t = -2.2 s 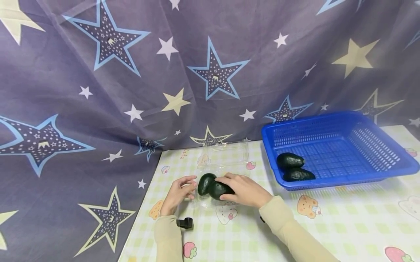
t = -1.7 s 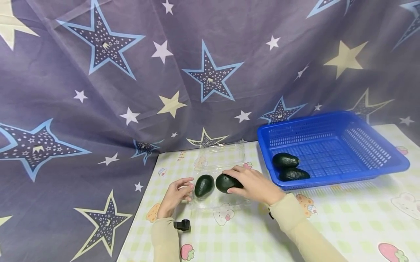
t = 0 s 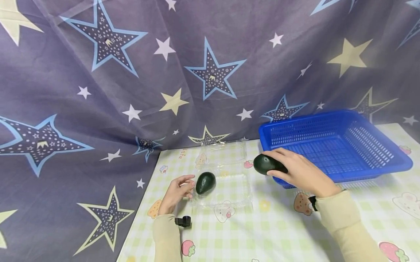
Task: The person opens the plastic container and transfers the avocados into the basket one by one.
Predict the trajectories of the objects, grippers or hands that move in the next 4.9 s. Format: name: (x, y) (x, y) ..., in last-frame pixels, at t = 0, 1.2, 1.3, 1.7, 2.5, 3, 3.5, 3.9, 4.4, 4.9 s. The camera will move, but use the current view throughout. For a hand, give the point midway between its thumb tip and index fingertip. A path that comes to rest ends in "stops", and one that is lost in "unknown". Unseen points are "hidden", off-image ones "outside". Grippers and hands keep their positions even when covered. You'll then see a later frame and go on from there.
large dark green avocado: (269, 165) (307, 157) (309, 157) (314, 161) (313, 166) stops
right hand: (258, 163) (295, 154) (297, 155) (303, 157) (302, 159) (302, 160) (287, 151) (260, 155) (234, 162) (219, 172)

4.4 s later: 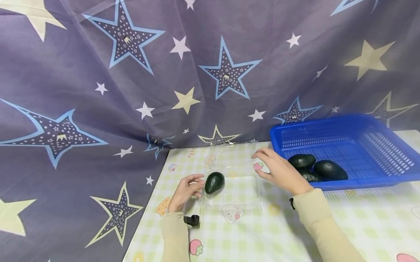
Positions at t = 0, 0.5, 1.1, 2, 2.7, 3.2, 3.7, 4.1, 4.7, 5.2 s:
small dark green avocado: (215, 183) (215, 183) (215, 183) (213, 184) (213, 185) (219, 185) (234, 175) (248, 166) (266, 156) (282, 150)
right hand: (246, 163) (230, 172) (216, 182) (207, 187) (205, 186) (210, 186) (224, 176) (237, 168) (254, 158) (271, 151)

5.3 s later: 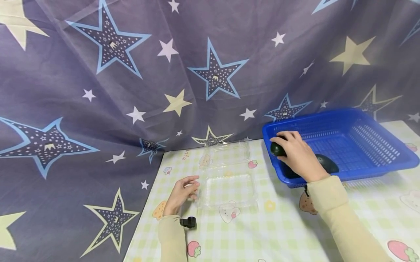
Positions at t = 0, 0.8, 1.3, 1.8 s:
small dark green avocado: (280, 147) (303, 146) (307, 146) (307, 151)
right hand: (267, 149) (291, 145) (296, 146) (294, 151)

